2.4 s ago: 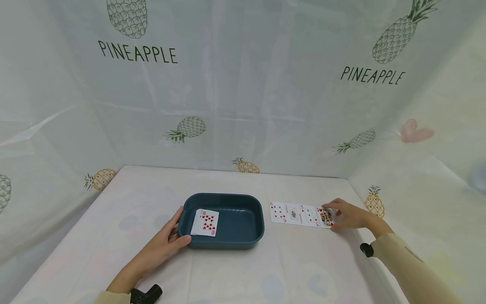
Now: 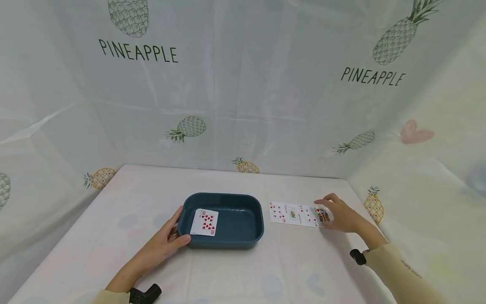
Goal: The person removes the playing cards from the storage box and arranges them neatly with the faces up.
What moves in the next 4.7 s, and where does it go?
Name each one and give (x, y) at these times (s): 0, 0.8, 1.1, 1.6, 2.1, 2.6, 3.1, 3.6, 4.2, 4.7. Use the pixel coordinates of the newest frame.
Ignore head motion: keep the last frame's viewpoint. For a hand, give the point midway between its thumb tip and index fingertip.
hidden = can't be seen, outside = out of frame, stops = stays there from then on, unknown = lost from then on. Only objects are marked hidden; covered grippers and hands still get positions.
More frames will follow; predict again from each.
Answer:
ten of hearts playing card: (204, 222) (204, 222) (204, 222) (204, 222) (205, 222) (207, 222) (210, 222) (214, 220) (232, 218) (262, 202)
right hand: (321, 216) (233, 200) (215, 205) (209, 215) (208, 221) (208, 224) (211, 225) (212, 224) (230, 220) (263, 205)

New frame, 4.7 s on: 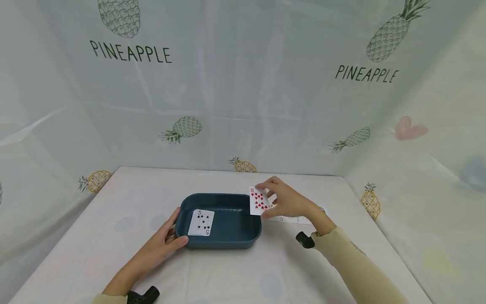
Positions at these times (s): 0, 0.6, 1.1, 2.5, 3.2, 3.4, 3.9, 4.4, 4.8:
ten of hearts playing card: (259, 201) (313, 208) (335, 216) stops
right hand: (260, 204) (316, 212) (339, 220) (342, 220) (341, 220) (341, 218) (319, 205) (283, 198) (247, 197)

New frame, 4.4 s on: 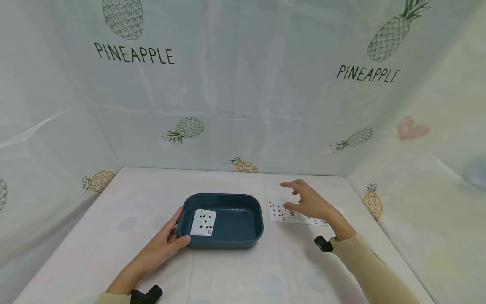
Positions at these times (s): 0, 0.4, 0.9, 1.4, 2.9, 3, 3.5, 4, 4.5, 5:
five of spades playing card: (204, 223) (204, 223) (204, 223) (203, 222) (208, 221) (211, 219) (230, 216) (270, 220) (281, 225) (280, 232)
right hand: (285, 198) (249, 197) (215, 209) (204, 221) (207, 224) (209, 222) (230, 219) (271, 224) (283, 229) (281, 235)

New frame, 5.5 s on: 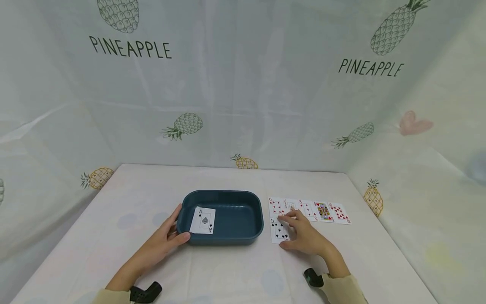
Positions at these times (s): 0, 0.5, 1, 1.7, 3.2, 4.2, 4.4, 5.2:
ace of spades playing card: (203, 220) (203, 220) (203, 220) (203, 220) (207, 220) (216, 215) (222, 213) (286, 218)
right hand: (281, 234) (281, 235) (281, 235) (268, 214) (208, 220) (216, 218) (223, 215) (288, 222)

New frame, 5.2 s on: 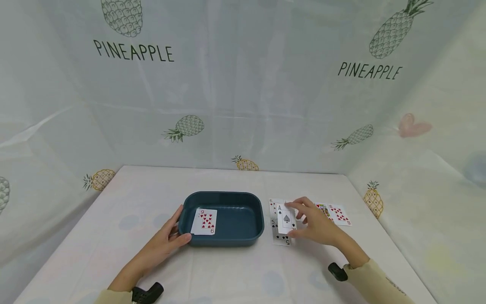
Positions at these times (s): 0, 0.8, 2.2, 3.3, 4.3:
ace of spades playing card: (286, 219) (298, 232) (297, 233) stops
right hand: (289, 223) (302, 237) (300, 239) (252, 204) (206, 218)

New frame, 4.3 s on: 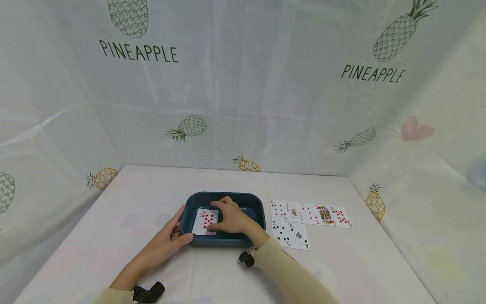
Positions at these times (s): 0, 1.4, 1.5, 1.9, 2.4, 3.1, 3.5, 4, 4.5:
nine of hearts playing card: (206, 221) (217, 220) (220, 220) (224, 218) (239, 214) (283, 221) (306, 227) (318, 235) (318, 237)
right hand: (208, 218) (216, 223) (218, 223) (223, 221) (239, 216) (285, 225) (309, 234) (319, 238) (321, 242)

